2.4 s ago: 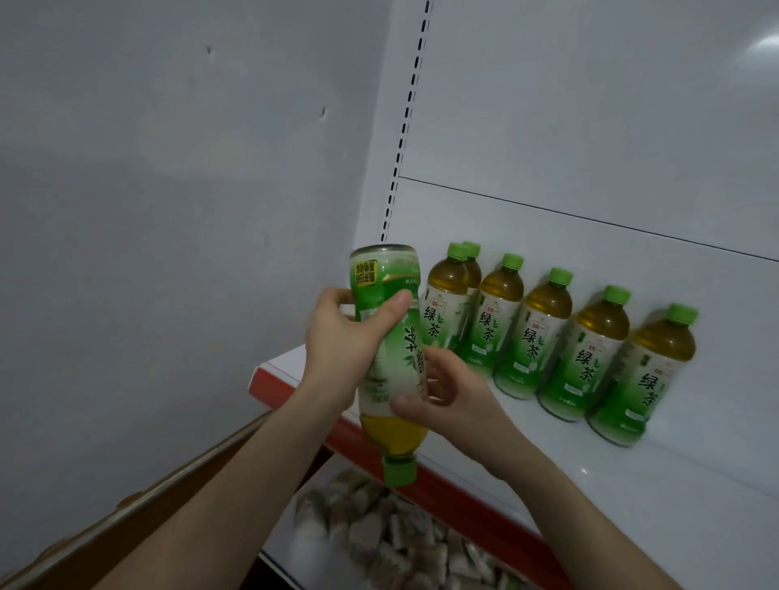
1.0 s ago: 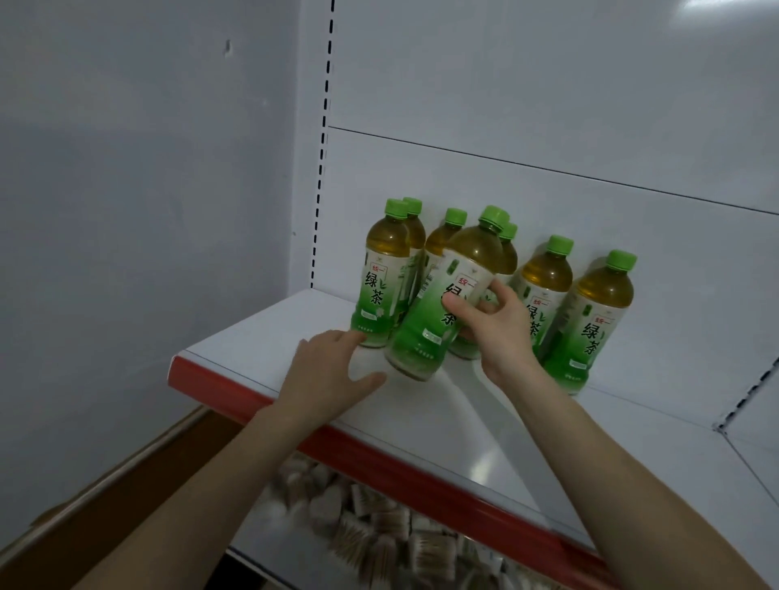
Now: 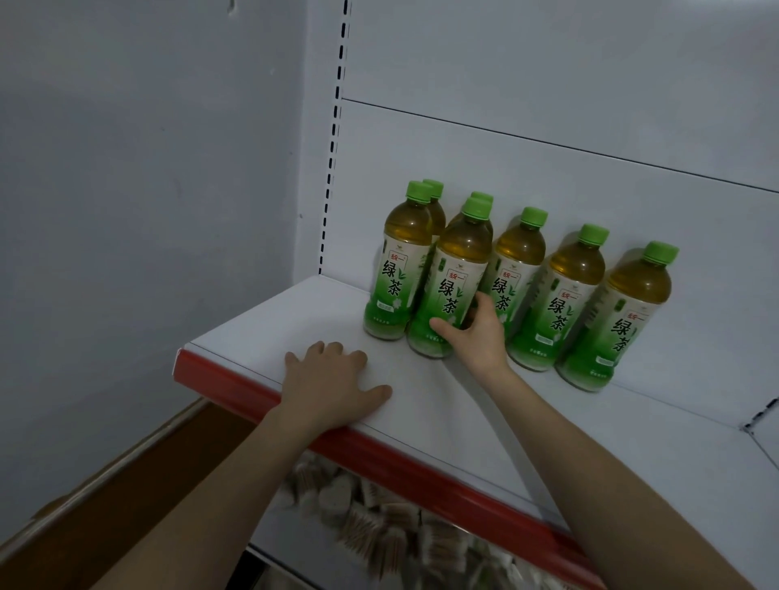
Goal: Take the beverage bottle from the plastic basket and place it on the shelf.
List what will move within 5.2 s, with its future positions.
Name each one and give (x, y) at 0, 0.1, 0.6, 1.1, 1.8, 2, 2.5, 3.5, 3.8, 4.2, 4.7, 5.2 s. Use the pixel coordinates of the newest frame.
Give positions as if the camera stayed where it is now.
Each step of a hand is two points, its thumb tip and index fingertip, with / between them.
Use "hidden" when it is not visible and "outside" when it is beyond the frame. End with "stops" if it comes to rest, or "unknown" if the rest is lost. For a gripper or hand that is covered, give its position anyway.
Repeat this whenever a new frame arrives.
green tea bottle: hidden hidden hidden hidden outside outside outside outside outside outside (355, 505) (574, 336)
green tea bottle: hidden hidden hidden hidden outside outside outside outside outside hidden outside (495, 522)
left hand: (388, 384)/(362, 356) (389, 384)/(362, 357) (384, 368)/(360, 345) outside/(186, 546) unknown
right hand: (434, 321)/(463, 290) (433, 320)/(461, 292) (446, 346)/(462, 331) (308, 455)/(313, 392) unknown

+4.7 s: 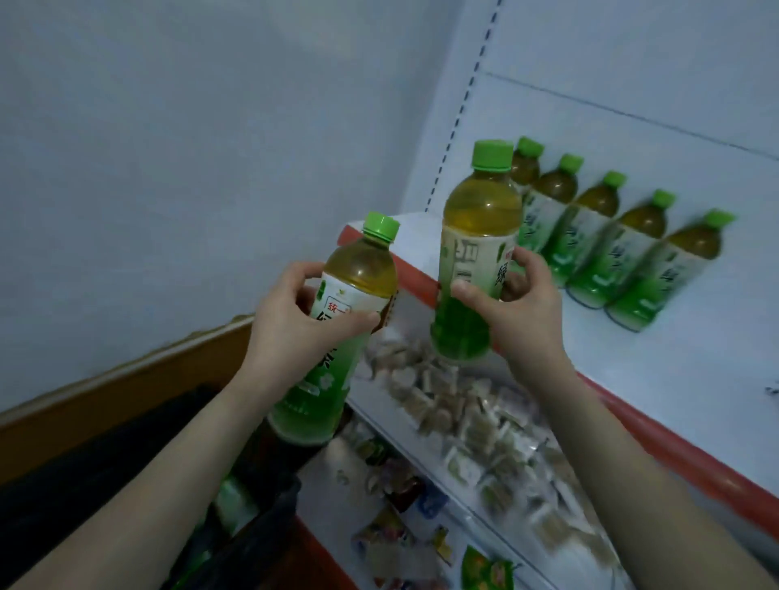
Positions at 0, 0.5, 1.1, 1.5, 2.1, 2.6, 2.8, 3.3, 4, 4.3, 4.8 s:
green tea bottle: (476, 253) (624, 250) (622, 271) (594, 253) (581, 240) (584, 238) stops
green tea bottle: (337, 328) (539, 273) (568, 232) (535, 211) (535, 208) (601, 222) (632, 227) (662, 235) (624, 260) (624, 260) (645, 250)
left hand: (379, 315)/(341, 272) (567, 260)/(530, 222) (592, 222)/(559, 188) (558, 199)/(528, 168) (560, 198)/(531, 168) (634, 200)/(595, 179) (599, 214)/(598, 216) (624, 300)/(625, 258) (565, 327)/(530, 303) (571, 324)/(530, 303) (523, 325)/(489, 323)
right hand: (453, 282)/(494, 241) (600, 257)/(630, 235) (605, 303)/(624, 277) (573, 277)/(600, 268) (562, 261)/(590, 255) (578, 275)/(600, 243) (611, 277)/(627, 247) (642, 257)/(654, 238) (609, 280)/(620, 265) (607, 284)/(614, 275) (531, 270)/(528, 245)

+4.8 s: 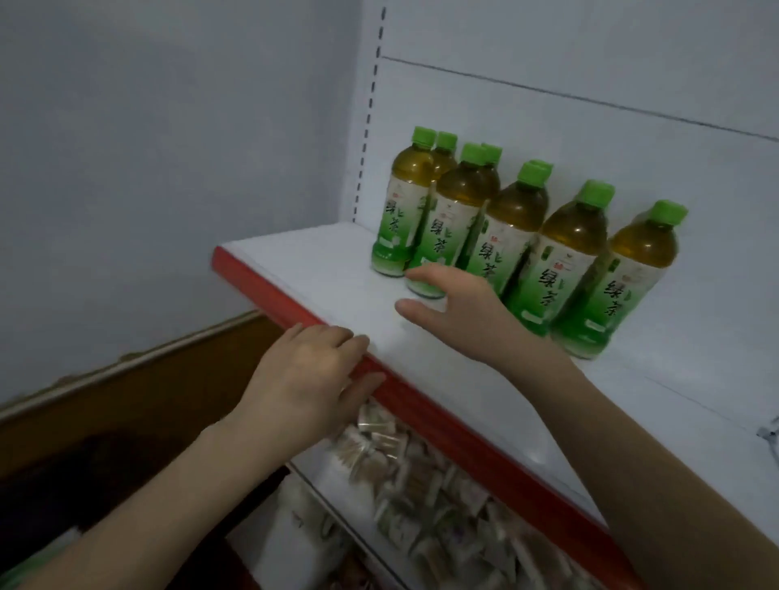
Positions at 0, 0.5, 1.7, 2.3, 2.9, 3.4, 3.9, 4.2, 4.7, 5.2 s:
green tea bottle: hidden hidden outside outside (51, 406) (429, 296) (613, 324) (617, 331) (603, 306) (609, 299)
green tea bottle: hidden hidden outside outside outside (89, 342) (446, 292) (492, 277) (485, 251) (488, 260)
left hand: (380, 376)/(352, 370) outside outside outside outside (160, 378)/(129, 331) (462, 329)/(418, 285) (487, 305)/(465, 272) (480, 283)/(462, 250) (482, 296)/(464, 259)
right hand: (396, 298)/(403, 264) (9, 471)/(26, 416) outside outside outside (399, 307)/(430, 272) (630, 326)/(643, 293) (635, 350)/(641, 322) (589, 333)/(618, 317) (595, 316)/(602, 332)

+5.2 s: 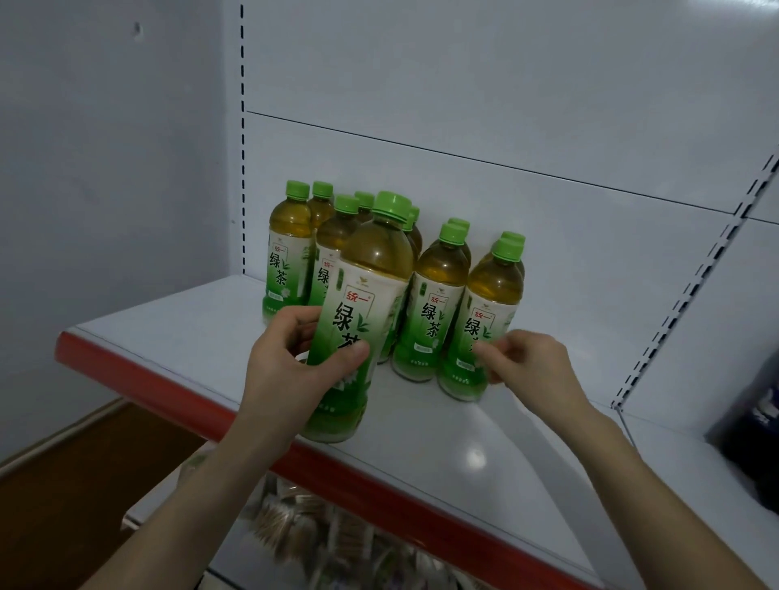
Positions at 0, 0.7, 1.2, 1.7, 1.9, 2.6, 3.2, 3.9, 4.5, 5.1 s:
green tea bottle: (358, 319) (318, 316) (232, 270) (245, 265) (243, 264) (250, 260) stops
left hand: (365, 348)/(340, 317) (305, 356)/(294, 315) (171, 346)/(202, 347) (175, 348)/(200, 350) (175, 348)/(203, 347) outside outside outside outside outside
right hand: (471, 342)/(480, 354) (333, 305)/(334, 292) (238, 261)/(251, 251) (248, 256)/(268, 249) (244, 258)/(269, 245) (0, 398)/(30, 349) outside outside outside outside

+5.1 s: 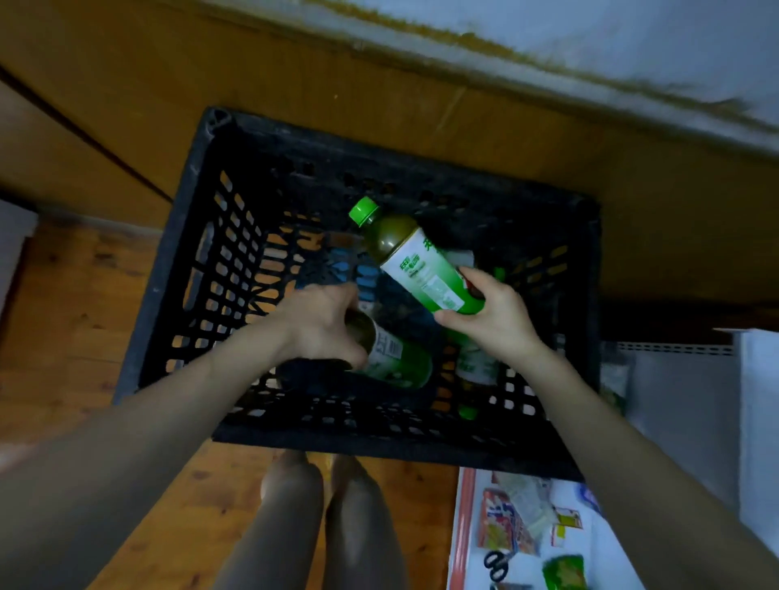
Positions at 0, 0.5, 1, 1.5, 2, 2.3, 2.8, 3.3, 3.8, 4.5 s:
green tea bottle: (422, 270) outside hidden hidden hidden hidden hidden hidden hidden hidden
green tea bottle: (377, 348) (544, 354) hidden hidden hidden hidden hidden hidden hidden hidden
left hand: (368, 362)/(356, 315) (528, 389)/(515, 236) unknown
right hand: (436, 313)/(446, 270) (696, 359)/outside unknown

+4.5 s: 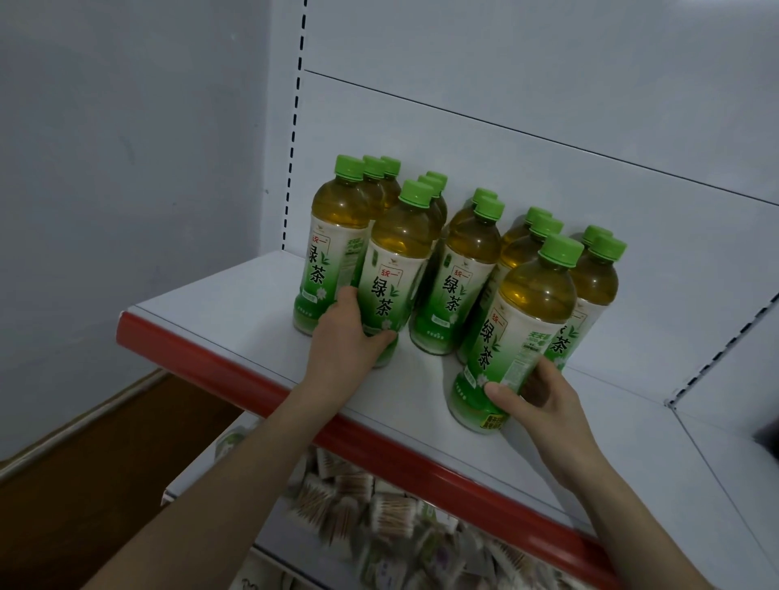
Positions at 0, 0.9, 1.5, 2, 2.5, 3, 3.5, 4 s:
green tea bottle: (517, 336) (501, 307) (450, 296) (448, 293) (448, 295) hidden hidden hidden
left hand: (393, 326)/(363, 295) (458, 395)/(448, 337) (394, 388)/(375, 380) (383, 387)/(361, 402) (372, 395)/(353, 389) outside outside outside
right hand: (487, 390)/(494, 351) (480, 357)/(467, 323) (425, 332)/(446, 308) (421, 329)/(449, 300) (418, 361)/(435, 332) outside/(133, 512) outside outside

